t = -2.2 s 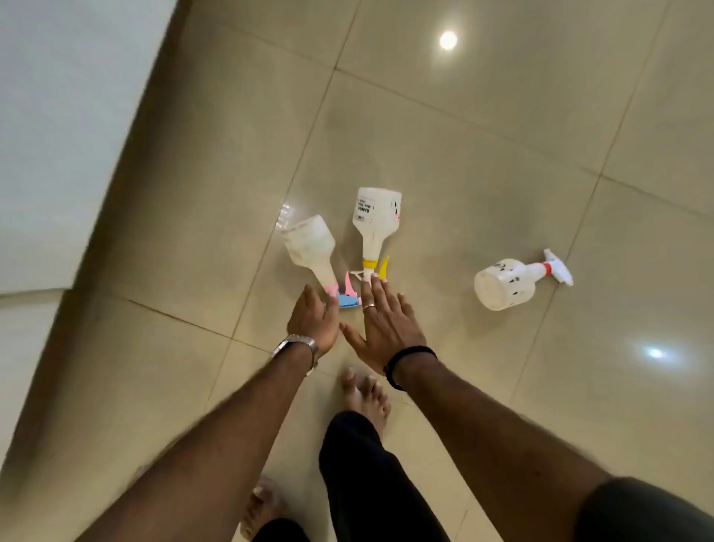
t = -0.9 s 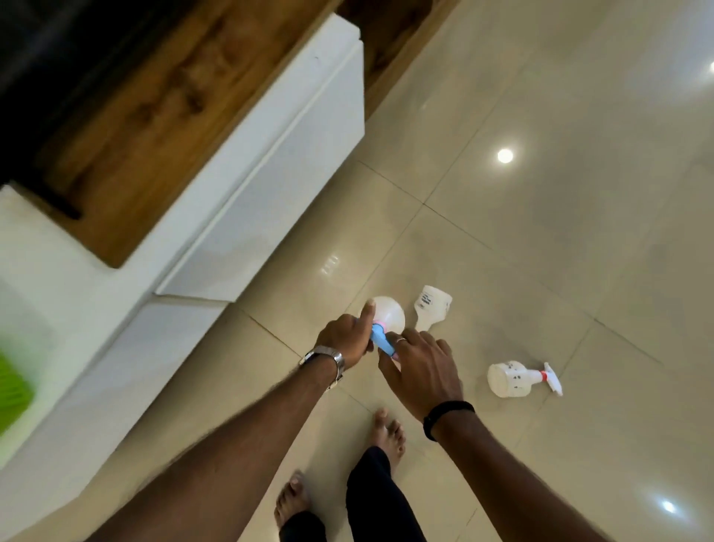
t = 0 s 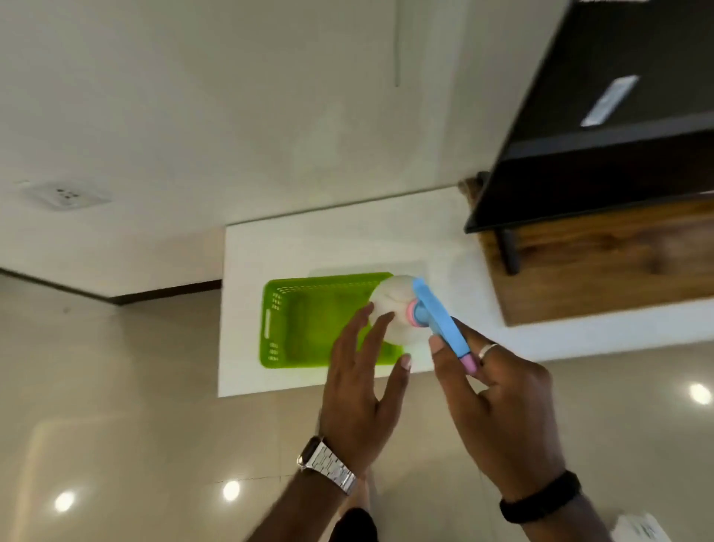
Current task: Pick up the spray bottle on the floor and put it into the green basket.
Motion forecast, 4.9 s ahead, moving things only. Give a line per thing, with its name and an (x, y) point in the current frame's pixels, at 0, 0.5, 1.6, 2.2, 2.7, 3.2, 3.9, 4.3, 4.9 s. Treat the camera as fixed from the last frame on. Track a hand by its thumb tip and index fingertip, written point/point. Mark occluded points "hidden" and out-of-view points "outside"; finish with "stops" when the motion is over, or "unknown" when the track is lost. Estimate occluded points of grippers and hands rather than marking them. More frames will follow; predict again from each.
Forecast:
spray bottle with blue and pink nozzle: (404, 311) (292, 310) (286, 300) stops
spray bottle with yellow and white nozzle: (638, 538) (638, 538) (638, 538) (638, 538) (638, 538) (630, 534) outside (649, 534) (342, 327)
left hand: (403, 355)/(385, 314) (303, 342)/(280, 309) (347, 432)/(348, 396) (609, 541)/(598, 509) outside/(640, 525) (663, 525)/(639, 514) (681, 511)/outside (603, 515)/outside (322, 355)/(310, 317)
right hand: (441, 346)/(436, 320) (283, 304)/(278, 313) (361, 406)/(372, 373) outside outside outside outside outside/(669, 481) (315, 338)/(335, 306)

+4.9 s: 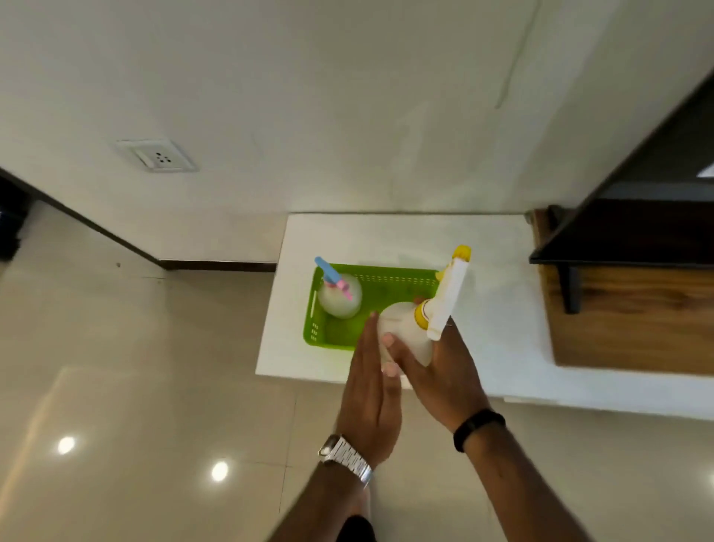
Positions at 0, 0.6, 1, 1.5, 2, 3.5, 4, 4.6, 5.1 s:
spray bottle with yellow and white nozzle: (411, 330) (382, 293) stops
spray bottle with red collar and white nozzle: outside outside outside outside outside outside outside (574, 329) (418, 307)
left hand: (390, 352)/(376, 314) (378, 343)/(363, 311) (376, 340)/(366, 323) (421, 443)/(429, 425) outside outside outside (553, 343)/(534, 296) (415, 331)/(399, 290)
right hand: (388, 335)/(406, 308) (360, 298)/(382, 298) (360, 295)/(398, 279) (447, 424)/(471, 390) outside outside outside (581, 348)/(603, 317) (419, 331)/(438, 294)

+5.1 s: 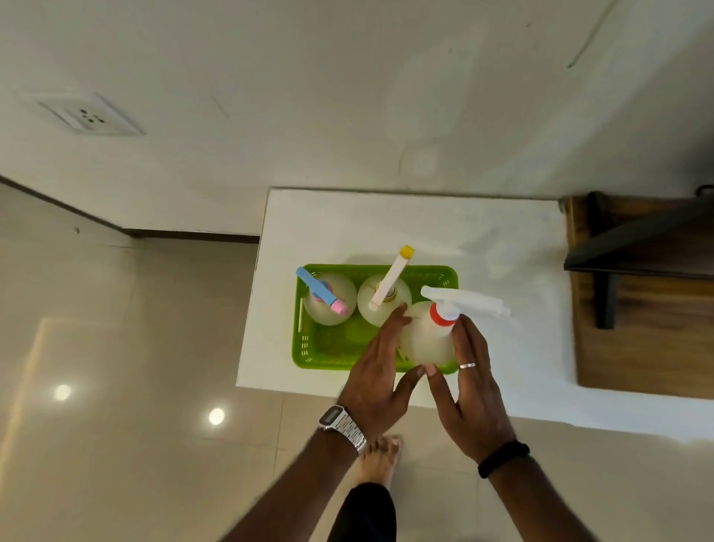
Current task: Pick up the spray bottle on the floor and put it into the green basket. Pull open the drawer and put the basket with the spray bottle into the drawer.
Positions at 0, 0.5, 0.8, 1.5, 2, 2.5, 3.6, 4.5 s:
white drawer: (377, 360) (377, 360) (377, 360) (377, 360) (402, 390) (403, 397) (395, 525) outside
left hand: (425, 363)/(408, 313) (417, 381)/(406, 333) (414, 395)/(397, 338) (260, 388)/(242, 383) (274, 406)/(242, 386) (356, 468)/(341, 416) outside/(328, 532) (316, 524)/(314, 482)
right hand: (430, 363)/(455, 318) (433, 370)/(437, 343) (442, 376)/(443, 343) (439, 478)/(457, 428) (422, 476)/(439, 429) (413, 459)/(438, 414) outside/(432, 534) (431, 535)/(460, 495)

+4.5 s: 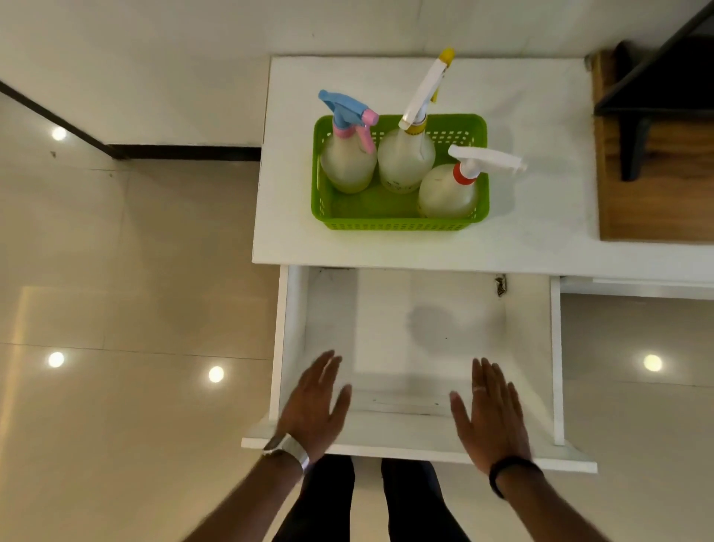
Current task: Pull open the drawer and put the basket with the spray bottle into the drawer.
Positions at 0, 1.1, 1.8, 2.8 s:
spray bottle with blue and pink nozzle: (348, 156) (347, 177) (341, 349) (347, 353)
spray bottle with yellow and white nozzle: (406, 154) (405, 175) (392, 350) (387, 353)
spray bottle with red collar and white nozzle: (450, 189) (450, 213) (430, 390) (415, 381)
green plastic basket: (399, 174) (399, 194) (385, 371) (382, 368)
left hand: (347, 376)/(340, 346) (284, 152)/(342, 181) (291, 342)/(336, 346) (314, 349)/(344, 356)
right hand: (459, 383)/(485, 351) (534, 175)/(472, 183) (490, 371)/(447, 367) (451, 361)/(430, 363)

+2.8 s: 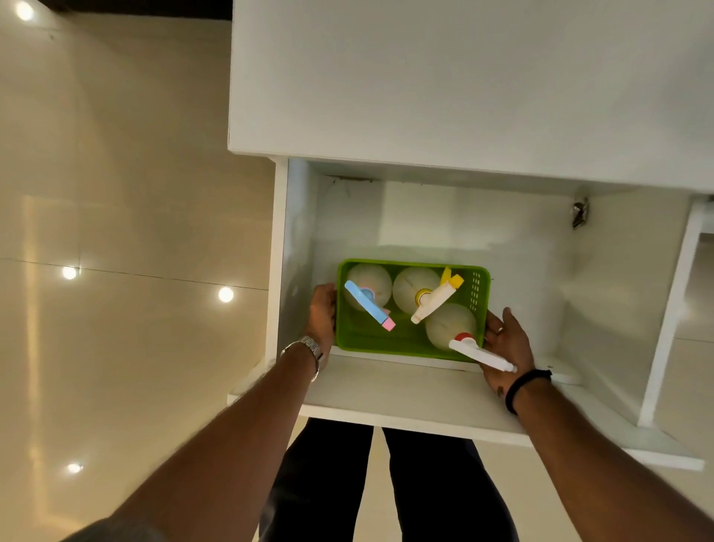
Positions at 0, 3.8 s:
white drawer: (452, 422) (444, 171)
left hand: (326, 283)/(365, 295) (342, 117)/(354, 173)
right hand: (503, 308)/(472, 307) (588, 145)/(553, 186)

